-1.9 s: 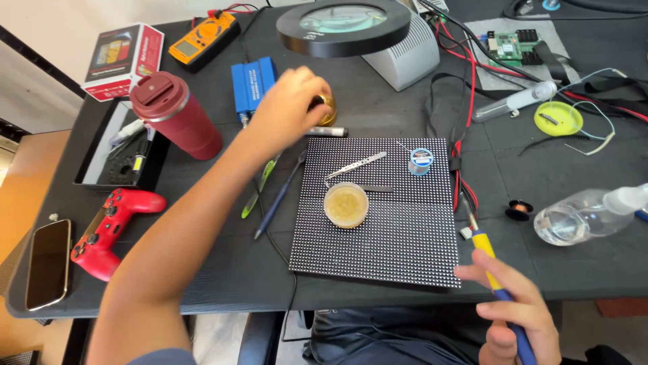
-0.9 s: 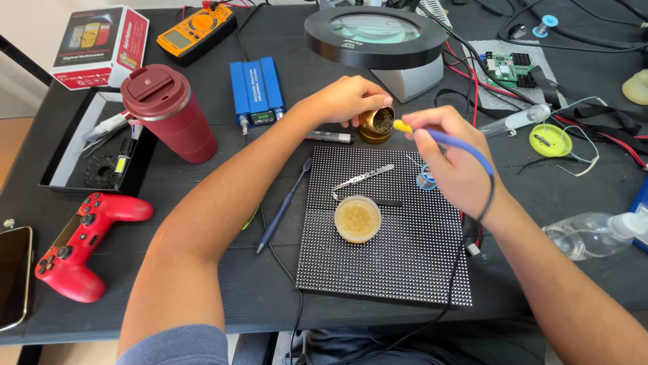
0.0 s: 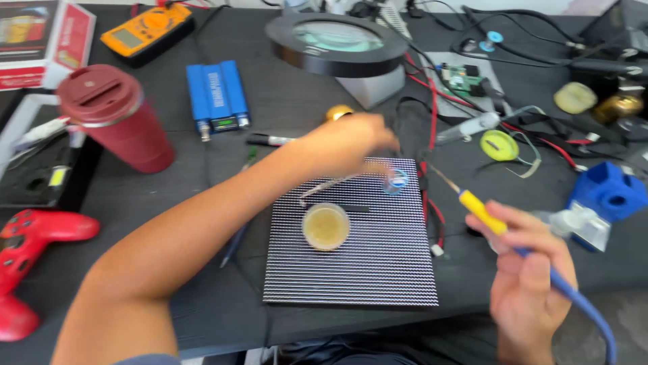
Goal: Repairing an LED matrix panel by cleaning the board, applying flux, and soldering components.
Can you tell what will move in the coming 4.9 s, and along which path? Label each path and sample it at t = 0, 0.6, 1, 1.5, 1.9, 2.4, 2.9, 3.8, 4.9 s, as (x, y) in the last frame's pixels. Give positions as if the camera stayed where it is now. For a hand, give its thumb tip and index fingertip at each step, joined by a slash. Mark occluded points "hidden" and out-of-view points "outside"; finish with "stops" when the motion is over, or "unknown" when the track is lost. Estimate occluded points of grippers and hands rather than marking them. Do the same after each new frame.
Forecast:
yellow and blue soldering iron: (482, 212) (467, 296) (388, 310) (364, 300) (361, 312) (353, 314) (362, 328) (372, 336) (372, 335)
blue solder wire spool: (396, 179) (390, 174) (274, 241) (273, 256) (263, 256) (261, 268) stops
left hand: (391, 179)/(395, 152) (396, 187)/(411, 161) (301, 238)/(293, 219) (291, 253)/(286, 242) (279, 249)/(272, 242) (268, 263)/(259, 252) stops
right hand: (540, 257)/(505, 240) (490, 342)/(491, 332) (407, 364)/(399, 360) (388, 361)/(376, 340) outside/(355, 315) (347, 345)/(351, 332) (358, 360)/(351, 344) (370, 364)/(361, 355) (366, 359)/(360, 347)

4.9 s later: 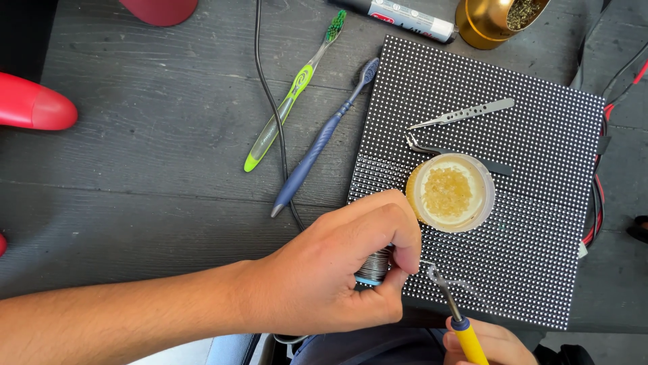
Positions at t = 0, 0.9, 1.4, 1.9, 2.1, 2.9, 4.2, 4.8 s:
yellow and blue soldering iron: (471, 344) (472, 344) (472, 343) (472, 343) (473, 343) (504, 361) outside outside
blue solder wire spool: (374, 267) (375, 269) (374, 270) (374, 269) (374, 267) (347, 110) hidden hidden
black curved tweezers: (466, 157) (466, 157) (466, 157) (466, 157) (466, 157) (466, 157) (466, 157) (446, 132)
left hand: (401, 268)/(405, 268) (400, 270)/(404, 270) (399, 269)/(402, 269) (398, 269)/(403, 270) (399, 268)/(402, 267) (374, 122)/(366, 104) (506, 145)/(506, 158) (439, 143)/(462, 145)
right hand: outside/(450, 352) outside/(452, 337) outside/(452, 333) outside/(453, 338) outside/(454, 337) outside outside outside

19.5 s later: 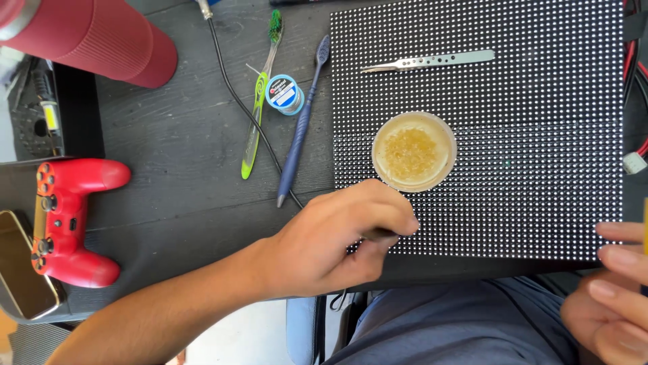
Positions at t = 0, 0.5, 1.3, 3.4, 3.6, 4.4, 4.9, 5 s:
yellow and blue soldering iron: (645, 225) (620, 213) (626, 213) (641, 216) (640, 211) (272, 179) outside outside
black curved tweezers: (379, 233) (372, 213) (373, 225) (333, 205) (305, 218) (166, 245) hidden hidden
round tub of yellow flux: (413, 152) (413, 152) (413, 152) (413, 152) (413, 152) (413, 152) (422, 159) (475, 178)
left hand: (385, 233)/(408, 228) (405, 233)/(401, 213) (399, 245)/(401, 225) (370, 227)/(363, 202) (356, 230)/(343, 202) (259, 293)/(271, 254) outside outside
right hand: (621, 309)/(601, 290) (595, 296)/(577, 278) (626, 314)/(601, 280) (624, 306)/(599, 274) (597, 295)/(593, 268) (425, 310)/(454, 228) (455, 243)/(473, 180) (520, 274)/(587, 195)

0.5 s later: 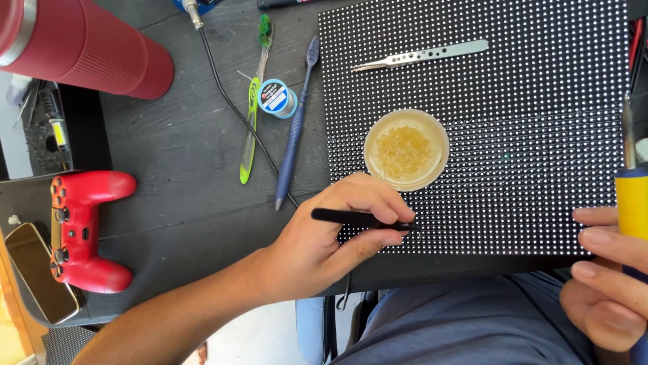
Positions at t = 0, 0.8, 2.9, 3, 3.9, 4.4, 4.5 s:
yellow and blue soldering iron: (633, 206) (638, 206) outside outside (247, 195) outside outside
black curved tweezers: (359, 219) (362, 230) (317, 214) (289, 228) (151, 262) hidden hidden
round tub of yellow flux: (406, 150) (406, 150) (406, 150) (406, 150) (406, 150) (413, 160) (467, 178)
left hand: (393, 238)/(388, 219) (389, 250)/(389, 231) (354, 234)/(346, 210) (340, 239)/(325, 212) (245, 304)/(254, 266) outside outside
right hand: (607, 294)/(588, 274) (640, 312)/(613, 277) (637, 304)/(612, 270) (608, 293)/(603, 265) (411, 318)/(422, 241) (441, 248)/(449, 187) (507, 281)/(562, 203)

